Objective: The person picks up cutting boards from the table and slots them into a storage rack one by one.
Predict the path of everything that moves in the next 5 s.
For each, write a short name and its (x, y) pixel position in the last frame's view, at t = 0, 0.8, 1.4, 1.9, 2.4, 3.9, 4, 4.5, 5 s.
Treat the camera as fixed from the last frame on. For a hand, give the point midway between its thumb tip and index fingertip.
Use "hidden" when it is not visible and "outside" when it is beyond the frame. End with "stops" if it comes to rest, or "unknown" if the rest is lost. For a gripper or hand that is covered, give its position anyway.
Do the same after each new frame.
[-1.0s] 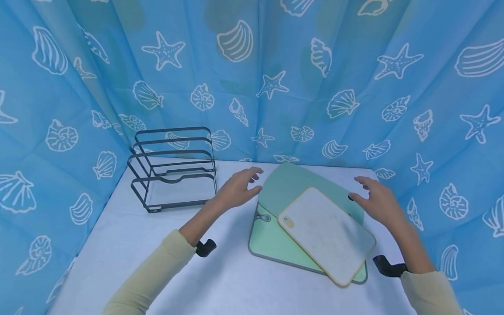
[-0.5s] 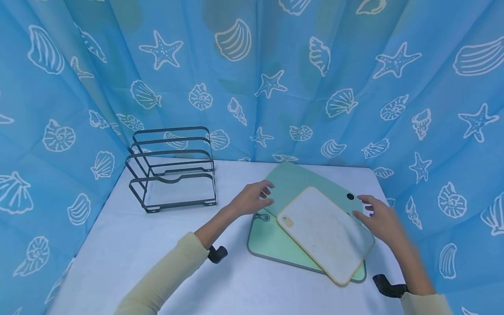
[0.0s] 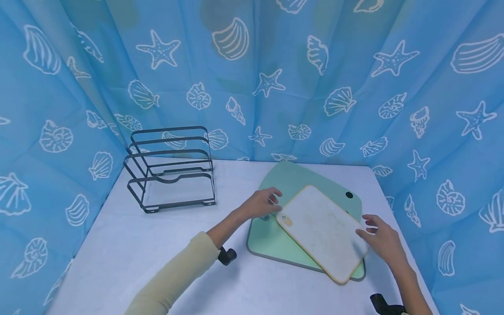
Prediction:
white cutting board with yellow rim: (324, 234) (324, 234) (324, 234) (325, 232) (326, 233) (324, 232) (324, 232) (322, 231) (314, 227)
left hand: (285, 200) (291, 203) (294, 201) (296, 200) (299, 207) (294, 203) (293, 203) (287, 204) (276, 204)
right hand: (359, 222) (364, 241) (364, 248) (362, 249) (361, 249) (365, 246) (365, 246) (365, 243) (357, 236)

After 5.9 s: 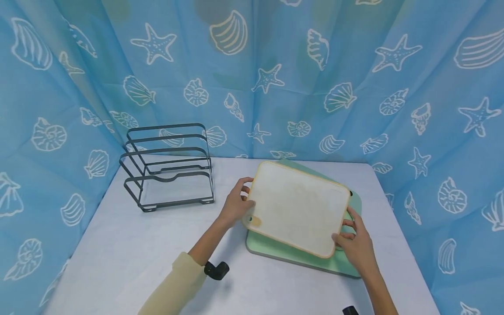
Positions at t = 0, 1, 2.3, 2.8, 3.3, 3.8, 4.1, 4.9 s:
white cutting board with yellow rim: (298, 208) (271, 178) (219, 147) (196, 132) (179, 121) (167, 110) (163, 105) (158, 101)
left hand: (257, 189) (226, 169) (175, 149) (155, 137) (139, 129) (127, 116) (124, 111) (120, 107)
right hand: (340, 216) (319, 181) (275, 144) (257, 128) (241, 116) (230, 106) (225, 103) (218, 100)

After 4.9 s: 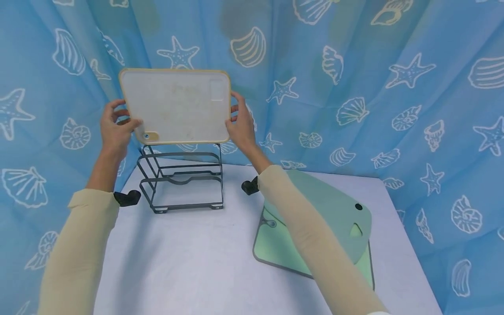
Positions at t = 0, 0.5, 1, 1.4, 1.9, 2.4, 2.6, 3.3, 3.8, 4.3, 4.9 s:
white cutting board with yellow rim: (178, 107) (176, 105) (175, 107) (177, 111) (177, 116) (177, 120) (178, 123) (179, 131) (181, 139) (181, 144) (182, 150)
left hand: (142, 111) (140, 109) (139, 110) (141, 114) (142, 117) (143, 121) (143, 122) (146, 132) (148, 139) (150, 145) (153, 152)
right hand: (235, 108) (233, 106) (231, 107) (230, 113) (231, 116) (230, 119) (230, 121) (228, 130) (227, 137) (227, 142) (228, 147)

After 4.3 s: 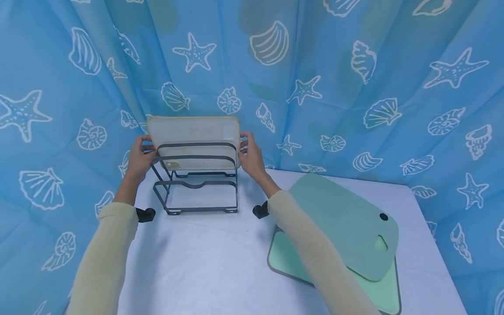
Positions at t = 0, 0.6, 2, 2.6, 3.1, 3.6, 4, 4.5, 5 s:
left hand: (165, 145) (168, 151) (160, 153) (153, 141) (203, 158) (244, 189) (263, 205) (274, 209) (282, 214)
right hand: (243, 143) (243, 149) (246, 152) (254, 163) (268, 174) (288, 191) (308, 203) (327, 216) (343, 228)

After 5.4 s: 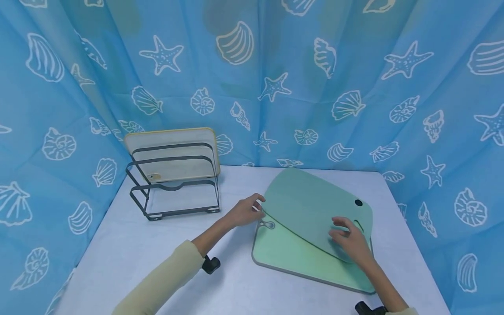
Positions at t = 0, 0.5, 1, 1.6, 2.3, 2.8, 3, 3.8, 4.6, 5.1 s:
sage green cutting board with black dot: (317, 214) (317, 214) (317, 214) (317, 214) (318, 212) (318, 213) (318, 213) (320, 210) (321, 209) (323, 203)
left hand: (268, 206) (271, 198) (274, 189) (279, 185) (280, 186) (279, 188) (280, 188) (282, 183) (277, 179) (274, 175)
right hand: (331, 221) (346, 225) (360, 226) (371, 229) (371, 226) (369, 227) (369, 228) (372, 225) (374, 226) (376, 222)

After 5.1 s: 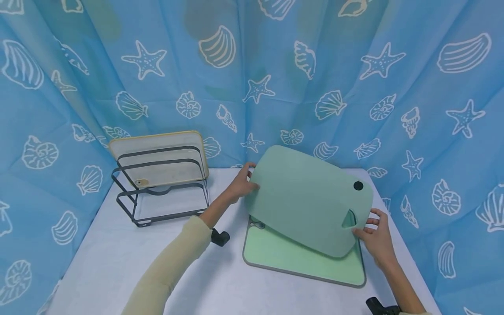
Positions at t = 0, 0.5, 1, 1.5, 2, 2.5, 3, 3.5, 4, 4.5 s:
sage green cutting board with black dot: (309, 200) (306, 190) (299, 180) (289, 175) (274, 164) (256, 153) (230, 139) (203, 124) (180, 117) (163, 114)
left hand: (261, 175) (252, 167) (240, 161) (225, 160) (208, 155) (190, 150) (166, 140) (141, 128) (121, 124) (107, 123)
right hand: (361, 216) (362, 206) (361, 195) (354, 188) (342, 175) (327, 160) (306, 142) (283, 126) (261, 114) (243, 110)

